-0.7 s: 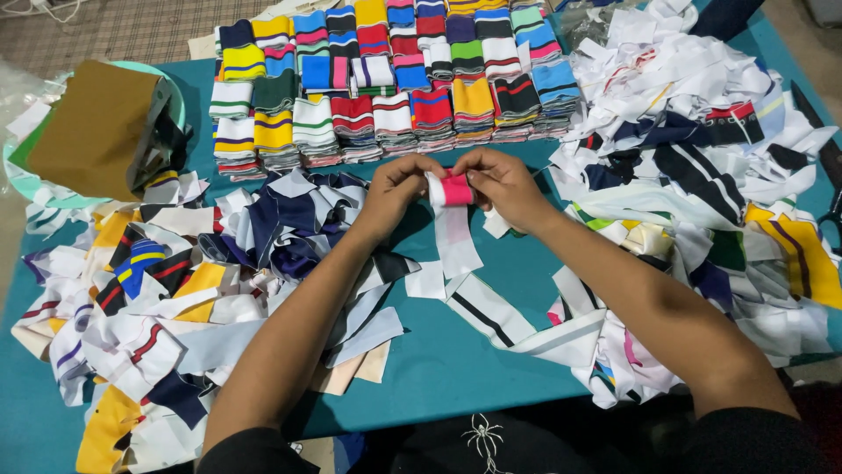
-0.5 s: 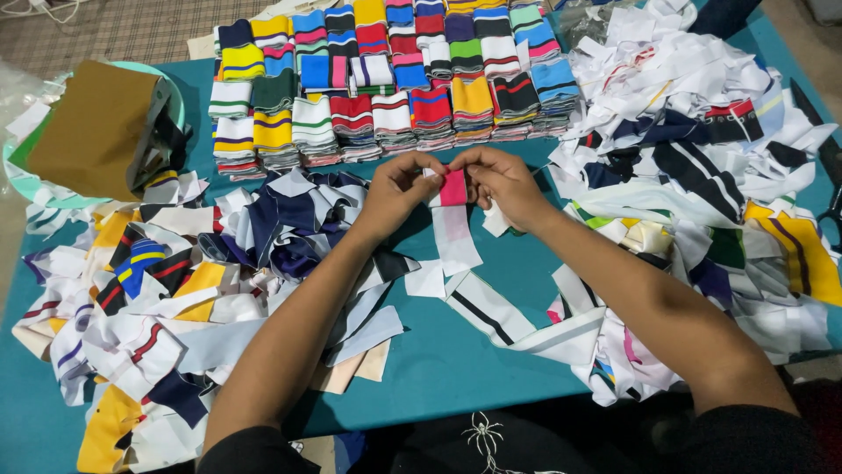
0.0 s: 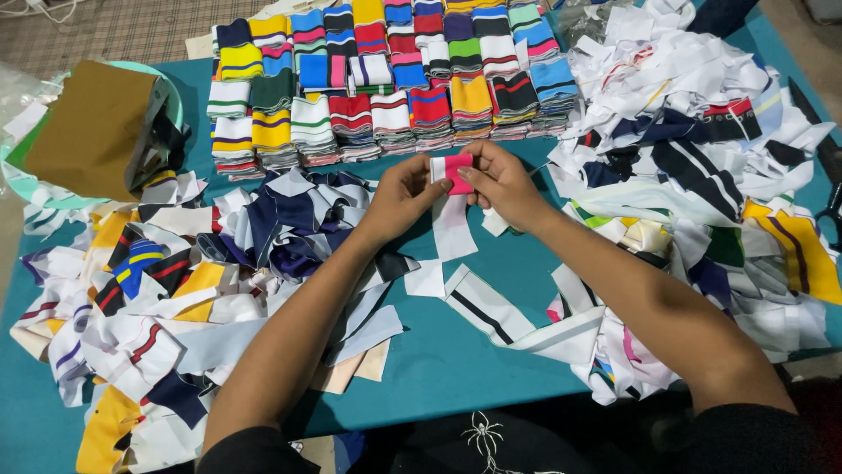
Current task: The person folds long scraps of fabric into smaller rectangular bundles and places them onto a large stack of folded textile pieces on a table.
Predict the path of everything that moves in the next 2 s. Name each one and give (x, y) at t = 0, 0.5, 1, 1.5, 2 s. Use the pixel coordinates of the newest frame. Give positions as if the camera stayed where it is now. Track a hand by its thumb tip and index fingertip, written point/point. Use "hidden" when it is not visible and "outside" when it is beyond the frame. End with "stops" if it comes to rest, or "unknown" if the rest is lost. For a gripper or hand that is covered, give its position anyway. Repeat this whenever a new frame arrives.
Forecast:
pink and white fabric strip: (453, 188) (447, 168) (450, 183) stops
left hand: (452, 179)/(451, 175) (442, 176)/(444, 163) (440, 180)/(442, 164) (445, 177)/(442, 160) (438, 176)/(432, 160)
right hand: (460, 169)/(453, 158) (458, 174)/(451, 162) (463, 167)/(449, 153) (450, 179)/(447, 175) (450, 182)/(443, 174)

